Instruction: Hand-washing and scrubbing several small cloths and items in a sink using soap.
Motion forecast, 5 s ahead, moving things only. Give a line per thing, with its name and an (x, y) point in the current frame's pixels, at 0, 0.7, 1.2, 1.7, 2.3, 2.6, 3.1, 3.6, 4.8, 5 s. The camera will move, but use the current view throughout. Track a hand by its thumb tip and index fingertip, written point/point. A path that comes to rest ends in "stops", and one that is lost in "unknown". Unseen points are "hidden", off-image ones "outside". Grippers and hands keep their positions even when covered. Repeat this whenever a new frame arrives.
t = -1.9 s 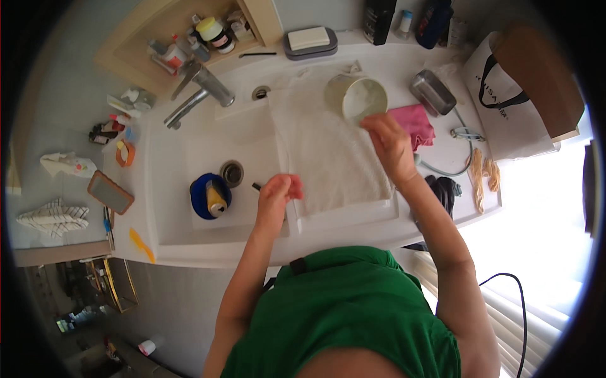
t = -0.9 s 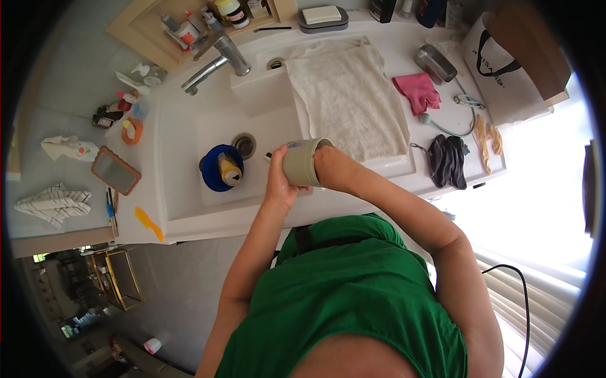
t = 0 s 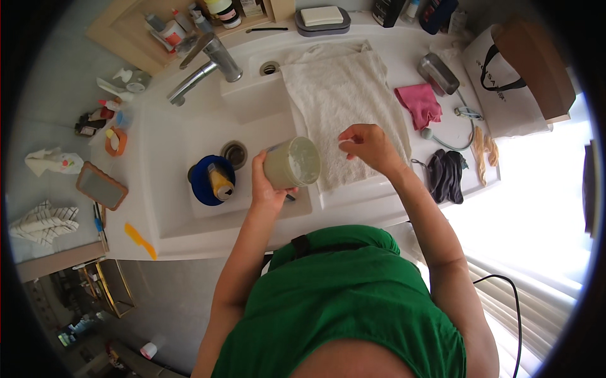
pale green detergent tub: (292, 163) (275, 166) (277, 164) (277, 171) (282, 175) (297, 166) (327, 181) (302, 174) (354, 128) (388, 72)
left hand: (261, 150)/(284, 151) (243, 161)/(264, 157) (242, 159)/(264, 154) (243, 164)/(266, 159) (245, 166)/(269, 161) (261, 153)/(284, 147) (304, 158)/(317, 160) (267, 161)/(289, 158) (310, 123)/(340, 122) (313, 124)/(329, 128)
right hand: (341, 146)/(340, 143) (343, 67)/(337, 64) (346, 95)/(336, 90) (329, 189)/(320, 174) (366, 133)/(367, 116) (367, 138)/(362, 127) (328, 188)/(329, 184) (372, 141)/(374, 139) (371, 150)/(368, 139) (394, 94)/(394, 86)

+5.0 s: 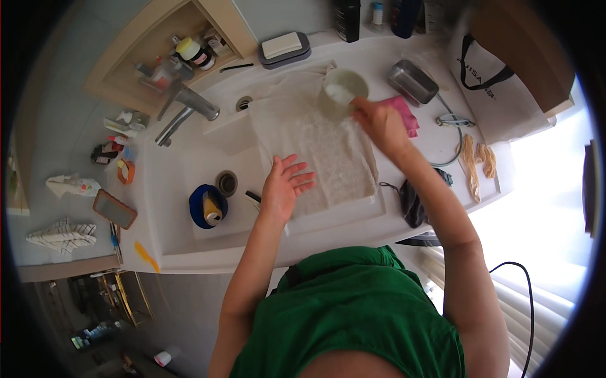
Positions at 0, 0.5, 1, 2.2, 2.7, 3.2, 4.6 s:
pale green detergent tub: (342, 94) (361, 60) stops
white towel: (317, 146) (317, 146) (313, 143) (312, 152) (321, 128) (321, 132) (314, 160)
left hand: (272, 157)/(295, 157) (289, 198)/(282, 191) (298, 203)/(295, 200) (275, 161)/(273, 157) (268, 88)/(262, 86) (277, 96)/(268, 91) (281, 195)/(277, 185)
right hand: (355, 115)/(355, 107) (366, 92)/(366, 84) (360, 195)/(358, 181) (349, 118)/(343, 115) (322, 68)/(325, 63) (322, 76)/(326, 67) (322, 155)/(319, 142)

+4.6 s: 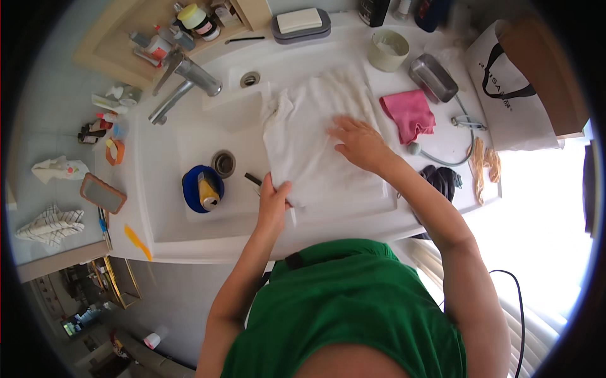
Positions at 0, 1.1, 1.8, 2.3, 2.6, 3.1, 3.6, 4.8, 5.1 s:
white towel: (324, 146) (331, 136) (331, 136) (331, 136) (331, 136) (326, 140) (333, 149) (344, 167) (338, 158)
left hand: (287, 183)/(282, 171) (281, 175)/(275, 164) (273, 176)/(272, 172) (288, 146)/(288, 143) (282, 134)/(280, 131) (290, 119)/(280, 101) (291, 156)/(277, 142) (319, 163)/(315, 141) (318, 158)/(314, 136)
right hand: (333, 143)/(331, 128) (386, 64)/(387, 52) (390, 72)/(393, 64) (380, 69)/(390, 58) (358, 62)/(365, 54) (326, 112)/(325, 106) (337, 84)/(341, 78) (293, 126)/(300, 124) (288, 101)/(295, 101)

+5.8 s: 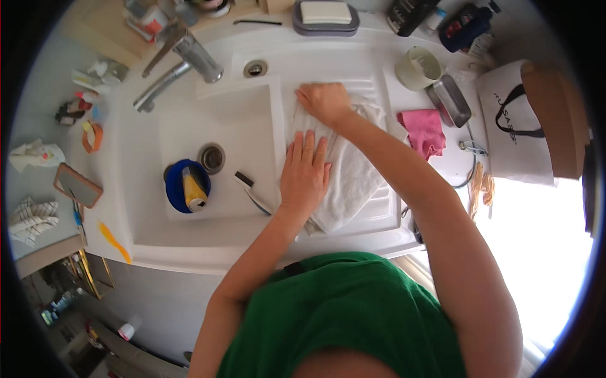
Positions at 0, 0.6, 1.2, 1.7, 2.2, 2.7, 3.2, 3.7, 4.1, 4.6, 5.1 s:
white towel: (346, 165) (338, 156) (323, 157) (336, 161) (334, 187) (337, 160) (338, 175) (343, 173) (344, 154) (341, 151) (349, 163)
left hand: (328, 168)/(323, 145) (353, 215)/(357, 182) (357, 207)/(357, 183) (301, 105)/(301, 89) (322, 173)/(319, 166) (314, 131)/(313, 109) (321, 182)/(317, 159) (329, 184)/(322, 159) (332, 179)/(326, 156) stops
right hand: (298, 100)/(310, 101) (369, 137)/(376, 130) (329, 160)/(340, 160) (340, 100)/(351, 92) (331, 173)/(335, 162) (322, 118)/(327, 98) (312, 148)/(309, 131) (313, 135)/(314, 130) (313, 90)/(321, 87) (310, 93)/(322, 91) (311, 100)/(324, 103)

